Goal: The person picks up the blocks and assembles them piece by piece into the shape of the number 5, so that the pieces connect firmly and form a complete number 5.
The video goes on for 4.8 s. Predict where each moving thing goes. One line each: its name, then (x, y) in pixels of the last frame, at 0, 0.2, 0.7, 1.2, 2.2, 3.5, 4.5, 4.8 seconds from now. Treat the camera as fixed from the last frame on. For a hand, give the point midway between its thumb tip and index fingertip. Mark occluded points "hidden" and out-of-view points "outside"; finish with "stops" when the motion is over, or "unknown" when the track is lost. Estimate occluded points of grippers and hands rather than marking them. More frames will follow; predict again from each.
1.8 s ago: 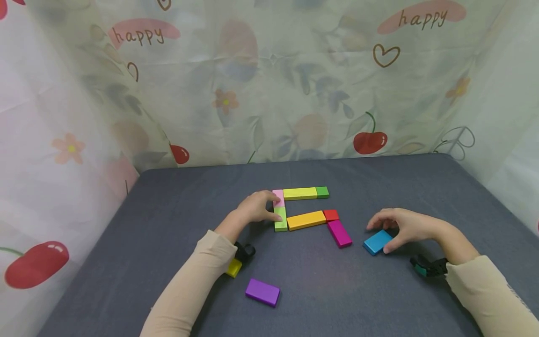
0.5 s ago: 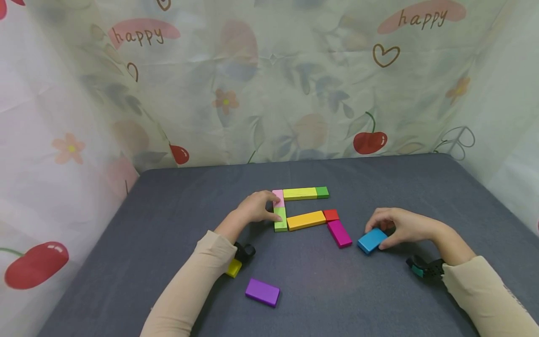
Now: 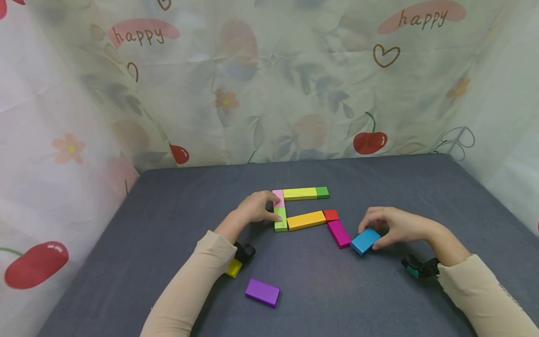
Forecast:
blue rectangular block: (365, 241) (363, 242) (357, 246) (353, 251) (346, 256) (343, 258) stops
right hand: (361, 238) (359, 240) (353, 244) (349, 247) (343, 254) stops

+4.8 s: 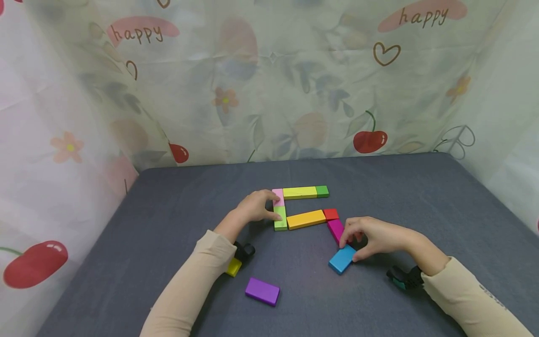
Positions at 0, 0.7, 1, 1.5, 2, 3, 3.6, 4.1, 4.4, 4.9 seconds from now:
purple rectangular block: (263, 291) (263, 291) (263, 291) (263, 291) (263, 291) (264, 288) (282, 275) (298, 266) (307, 268) (317, 275)
right hand: (343, 251) (343, 251) (333, 249) (298, 265) (274, 286) (273, 287) (289, 273) (305, 264) (312, 264) (322, 271)

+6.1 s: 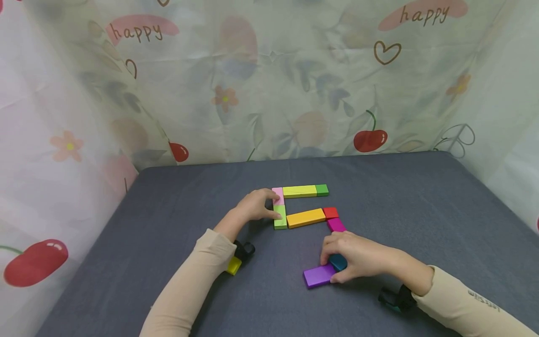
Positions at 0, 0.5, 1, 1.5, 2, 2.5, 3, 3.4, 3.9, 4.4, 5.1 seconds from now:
small yellow square block: (233, 266) (233, 266) (233, 266) (233, 266) (233, 266) (233, 266) (233, 266) (233, 266) (234, 264) (245, 261) (269, 267)
right hand: (324, 271) (326, 272) (325, 272) (325, 272) (334, 240) (338, 239) stops

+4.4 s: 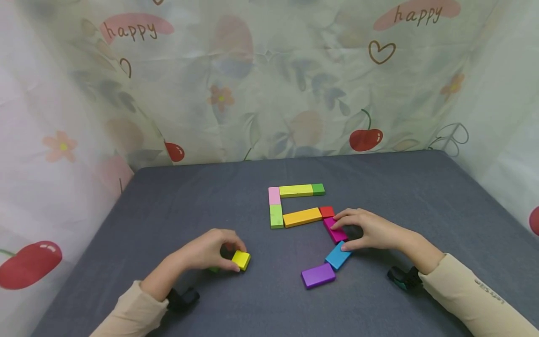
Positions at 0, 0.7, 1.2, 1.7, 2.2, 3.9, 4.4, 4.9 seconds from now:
small yellow square block: (241, 260) (265, 266) (276, 271) (286, 275) (290, 277) (295, 280) stops
left hand: (245, 259) (268, 264) (279, 269) (288, 273) (293, 277) (297, 280) stops

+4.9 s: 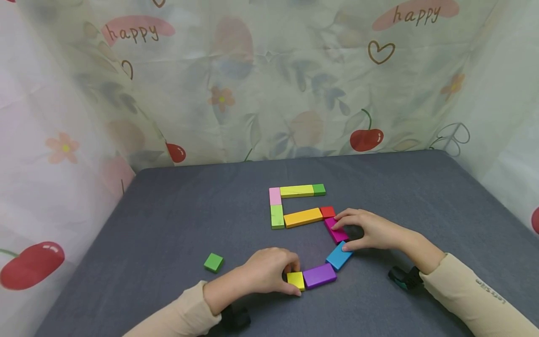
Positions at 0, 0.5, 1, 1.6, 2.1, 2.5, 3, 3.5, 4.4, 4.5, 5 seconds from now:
small green square block: (214, 262) (214, 262) (214, 262) (214, 262) (214, 262) (214, 262) (215, 260) (226, 257) (250, 265) (252, 266) (267, 270)
left hand: (297, 281) (297, 280) (298, 279) (273, 263) (225, 251) (216, 257) (216, 258) (226, 255) (250, 263) (252, 264) (265, 268)

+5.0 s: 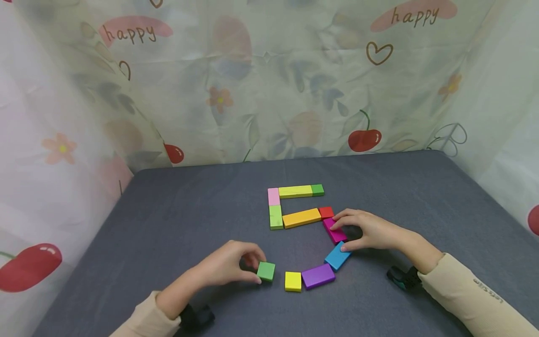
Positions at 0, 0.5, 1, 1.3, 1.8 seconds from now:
small green square block: (266, 271) (275, 275) (277, 276) (278, 277) hidden
left hand: (264, 269) (272, 273) stops

